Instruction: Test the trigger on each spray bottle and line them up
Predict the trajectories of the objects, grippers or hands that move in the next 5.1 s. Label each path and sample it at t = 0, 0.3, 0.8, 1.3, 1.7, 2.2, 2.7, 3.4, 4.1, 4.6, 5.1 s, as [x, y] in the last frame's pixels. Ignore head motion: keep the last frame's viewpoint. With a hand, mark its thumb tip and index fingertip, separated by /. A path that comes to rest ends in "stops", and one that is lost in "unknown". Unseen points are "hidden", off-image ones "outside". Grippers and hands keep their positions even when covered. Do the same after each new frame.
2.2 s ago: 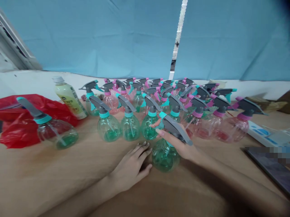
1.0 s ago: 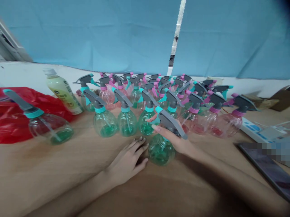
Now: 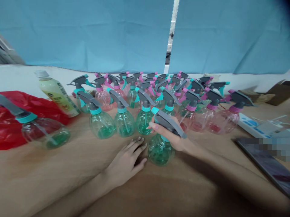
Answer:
green spray bottle with grey and teal trigger: [161, 142] [161, 143] [160, 143] [161, 143] [161, 143] [161, 143] [161, 143] [161, 144] [90, 165] [62, 143] [71, 130]
left hand: [145, 159]/[147, 147] [145, 159]/[147, 147] [145, 159]/[147, 148] [145, 159]/[147, 148] [145, 159]/[147, 148] [145, 159]/[147, 148] [145, 159]/[147, 148] [145, 160]/[147, 145] [98, 174]/[87, 153] [60, 152]/[50, 134] [71, 135]/[57, 122]
right hand: [151, 126]/[152, 130] [152, 126]/[152, 129] [150, 128]/[148, 123] [150, 129]/[147, 123] [150, 128]/[148, 123] [150, 128]/[149, 125] [151, 128]/[155, 130] [150, 129]/[146, 123] [37, 163]/[53, 149] [49, 121]/[55, 110] [83, 106]/[87, 96]

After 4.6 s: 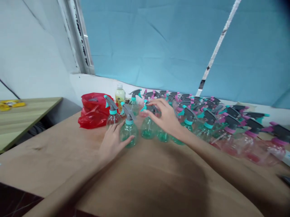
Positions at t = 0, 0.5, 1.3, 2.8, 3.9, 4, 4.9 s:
green spray bottle with grey and teal trigger: [129, 130] [132, 123] [132, 120] stops
green spray bottle with grey and teal trigger: [149, 124] [148, 123] [180, 159] [207, 157] stops
left hand: [133, 134]/[126, 122] [135, 125]/[128, 115] [191, 173]/[183, 149] [189, 169]/[187, 152] [188, 167]/[186, 152] [187, 166]/[185, 151] [187, 164]/[185, 150]
right hand: [146, 113]/[146, 107] [148, 108]/[149, 102] [208, 159]/[195, 134] [208, 138]/[201, 132] [210, 139]/[204, 135] stops

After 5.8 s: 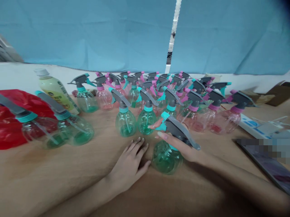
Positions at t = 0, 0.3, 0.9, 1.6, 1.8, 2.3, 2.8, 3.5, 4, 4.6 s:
right hand: [161, 134]/[156, 131] [161, 134]/[160, 135] [162, 137]/[157, 137] [162, 139]/[155, 131] [161, 139]/[154, 131] [160, 139]/[155, 132] [161, 138]/[154, 131] [161, 136]/[157, 133] [161, 134]/[161, 139] [160, 137]/[156, 129]

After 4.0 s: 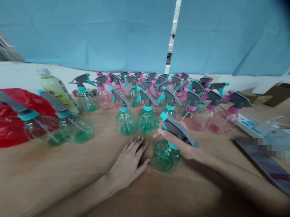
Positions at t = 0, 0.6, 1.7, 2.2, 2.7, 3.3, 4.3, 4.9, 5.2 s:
right hand: [160, 132]/[160, 138] [159, 135]/[155, 128] [159, 135]/[155, 129] [160, 134]/[155, 131] [162, 132]/[160, 137] [159, 136]/[153, 128] [159, 136]/[153, 127] [159, 134]/[156, 131] [161, 133]/[158, 135]

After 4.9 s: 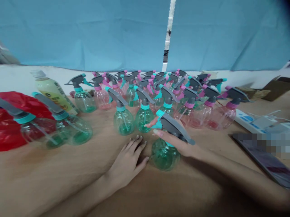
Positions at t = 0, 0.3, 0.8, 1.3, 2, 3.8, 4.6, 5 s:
green spray bottle with grey and teal trigger: [166, 147] [166, 147] [168, 148] [166, 149] [103, 148] [97, 122] stops
green spray bottle with grey and teal trigger: [123, 118] [123, 118] [123, 118] [123, 118] [123, 118] [134, 154] [172, 163] [172, 153]
left hand: [147, 158]/[146, 142] [147, 158]/[146, 143] [147, 158]/[146, 143] [147, 166]/[150, 145] [110, 159]/[97, 141] [138, 176]/[118, 138] [179, 190]/[169, 150] [177, 176]/[167, 141]
right hand: [155, 133]/[152, 130] [157, 131]/[155, 133] [157, 136]/[154, 134] [154, 134]/[147, 124] [62, 146]/[81, 136] [117, 137]/[118, 117] [169, 165]/[161, 142] [167, 135]/[162, 133]

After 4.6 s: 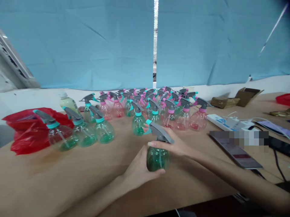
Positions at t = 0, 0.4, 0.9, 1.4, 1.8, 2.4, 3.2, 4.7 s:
green spray bottle with grey and teal trigger: [158, 153] [159, 147] [157, 137] stops
left hand: [162, 170]/[155, 143] [162, 163]/[156, 138] [151, 162]/[150, 139] [152, 161]/[150, 139] [152, 161]/[151, 141] [152, 159]/[150, 144] stops
right hand: [150, 145]/[147, 134] [149, 128]/[148, 129] [149, 123]/[148, 122] [150, 121]/[150, 126] [150, 121]/[149, 123] stops

